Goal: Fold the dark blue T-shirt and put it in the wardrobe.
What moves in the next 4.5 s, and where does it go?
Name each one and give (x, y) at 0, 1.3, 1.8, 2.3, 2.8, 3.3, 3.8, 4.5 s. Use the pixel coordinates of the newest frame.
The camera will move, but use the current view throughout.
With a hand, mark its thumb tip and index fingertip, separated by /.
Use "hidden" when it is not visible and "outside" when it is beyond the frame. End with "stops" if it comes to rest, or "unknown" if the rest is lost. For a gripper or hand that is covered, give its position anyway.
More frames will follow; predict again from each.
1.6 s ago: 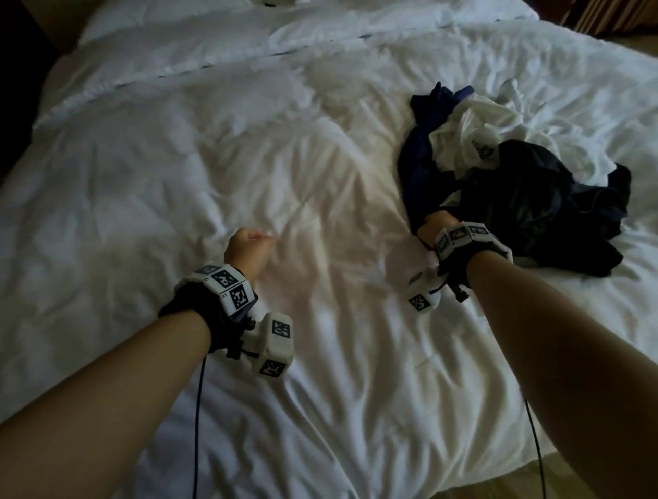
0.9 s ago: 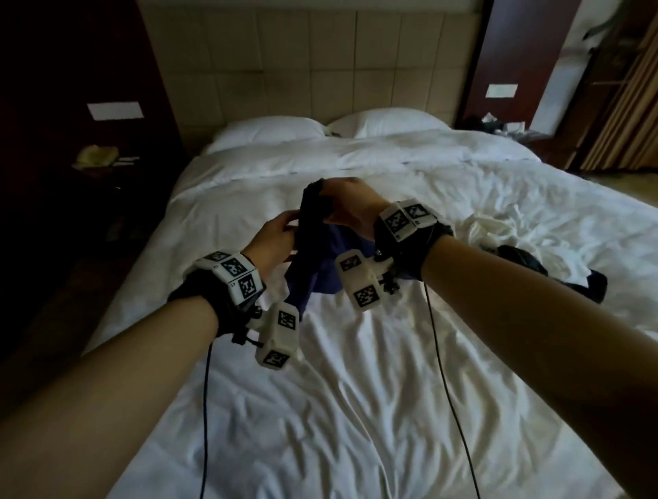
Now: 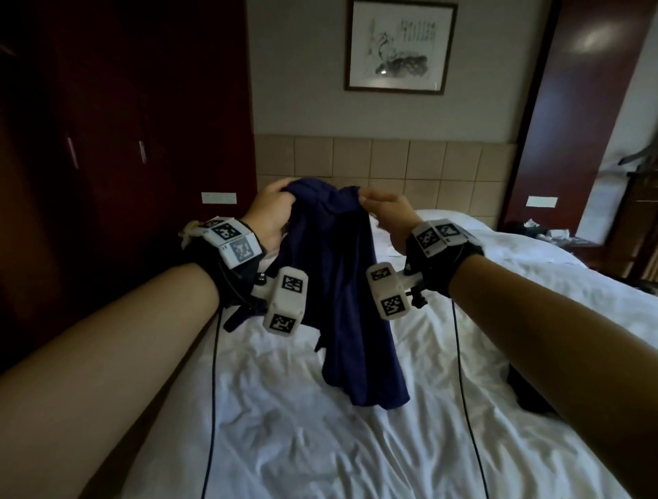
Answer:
dark blue T-shirt: (341, 288) (342, 291) (376, 321) (359, 289) (338, 308) (360, 341) (368, 348) (365, 341)
left hand: (296, 195)/(315, 186) (293, 208)/(289, 189) (388, 210)/(385, 194) (349, 190)/(357, 182) (312, 231)/(315, 223) (377, 221)/(371, 201) (369, 196)/(365, 179) (283, 201)/(275, 206)
right hand: (359, 200)/(350, 195) (350, 192)/(343, 192) (379, 200)/(377, 190) (383, 284)/(381, 275) (376, 192)/(380, 196) (365, 194)/(362, 194) (360, 278)/(371, 244) (408, 241)/(408, 238)

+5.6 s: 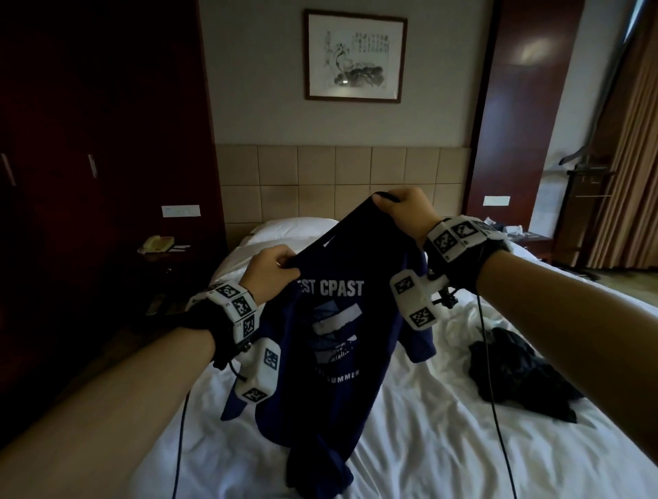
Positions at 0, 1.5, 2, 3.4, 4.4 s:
dark blue T-shirt: (331, 345) (320, 321) (323, 299) (319, 403) (318, 435)
left hand: (298, 272)/(300, 267) (238, 209)/(238, 217) (168, 99)/(164, 99) (258, 312)/(250, 326) (244, 358)/(236, 355)
right hand: (372, 194)/(372, 209) (405, 196)/(396, 199) (465, 83)/(459, 77) (364, 304)/(363, 303) (339, 342)/(351, 341)

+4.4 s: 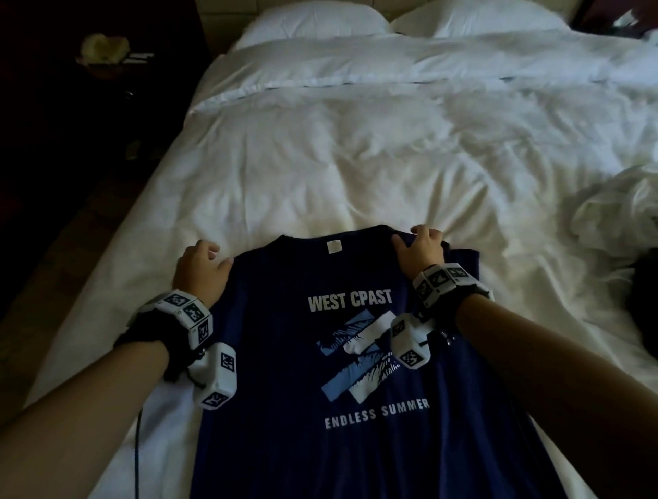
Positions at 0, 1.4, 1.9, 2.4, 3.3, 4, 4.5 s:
dark blue T-shirt: (355, 381) (340, 411) (334, 420) (335, 414) (361, 391) (378, 399) (378, 396)
left hand: (229, 257)/(216, 251) (144, 299)/(155, 295) (185, 335)/(177, 351) (146, 302)/(140, 329) (258, 258)/(250, 252) (391, 308)/(369, 271) (391, 309)/(370, 272)
right hand: (393, 234)/(411, 230) (295, 288)/(314, 281) (298, 293)/(316, 279) (301, 291)/(316, 278) (452, 244)/(459, 248) (458, 277)/(468, 290) (477, 264)/(473, 278)

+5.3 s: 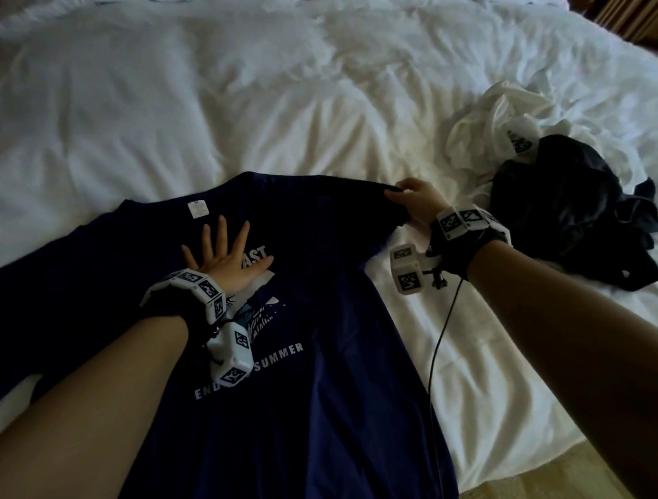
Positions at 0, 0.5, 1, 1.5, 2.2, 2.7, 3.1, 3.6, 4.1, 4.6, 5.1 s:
dark blue T-shirt: (272, 348) (272, 348) (269, 351) (249, 381) (259, 391) (256, 385) (258, 382) (201, 433) (164, 437) (177, 414) (190, 438)
left hand: (274, 261)/(250, 225) (273, 261)/(249, 225) (260, 265)/(242, 227) (173, 309)/(145, 269) (25, 340)/outside (144, 333)/(104, 300) (145, 333)/(103, 301) outside outside outside outside
right hand: (381, 194)/(391, 194) (403, 179)/(408, 202) (381, 236)/(402, 225) (288, 255)/(304, 218) (360, 242)/(394, 241) (386, 232)/(386, 251) (374, 220)/(371, 227) (149, 198)/(152, 204) outside (137, 264)/(165, 243) (211, 303)/(219, 320)

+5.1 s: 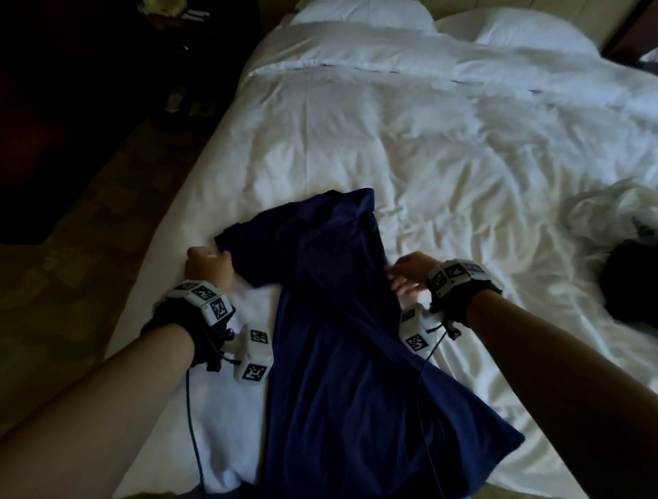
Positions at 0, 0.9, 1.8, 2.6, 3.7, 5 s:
dark blue T-shirt: (344, 350) (343, 397) (333, 370) (328, 336) (330, 300) (328, 313)
left hand: (221, 256)/(211, 264) (254, 300)/(256, 318) (242, 291)/(242, 304) (269, 272)/(257, 249) (254, 211)/(252, 211) (256, 240)/(253, 235)
right hand: (384, 267)/(391, 278) (417, 401)/(432, 399) (350, 285)/(349, 311) (362, 265)/(363, 277) (365, 185)/(363, 189) (331, 242)/(344, 221)

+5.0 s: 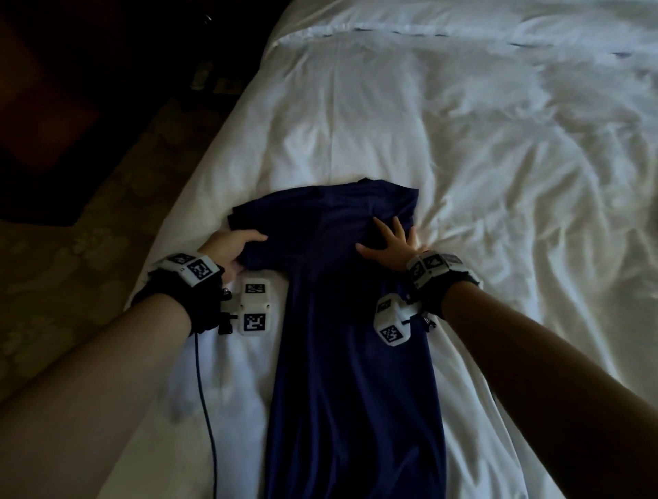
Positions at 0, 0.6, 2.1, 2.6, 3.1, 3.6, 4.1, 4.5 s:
dark blue T-shirt: (350, 329) (356, 336) (355, 399) (351, 406) (350, 407) (348, 394) (353, 337) (355, 362)
left hand: (268, 242)/(265, 234) (350, 232)/(341, 232) (283, 279)/(307, 252) (318, 272)/(327, 250) (337, 345)/(331, 265) (313, 278)/(310, 254) (324, 198)/(323, 190) (316, 227)/(325, 209)
right hand: (356, 245)/(373, 218) (396, 236)/(401, 220) (431, 282)/(418, 271) (383, 276)/(391, 247) (370, 330)/(383, 269) (397, 274)/(400, 261) (417, 193)/(419, 183) (429, 221)/(431, 211)

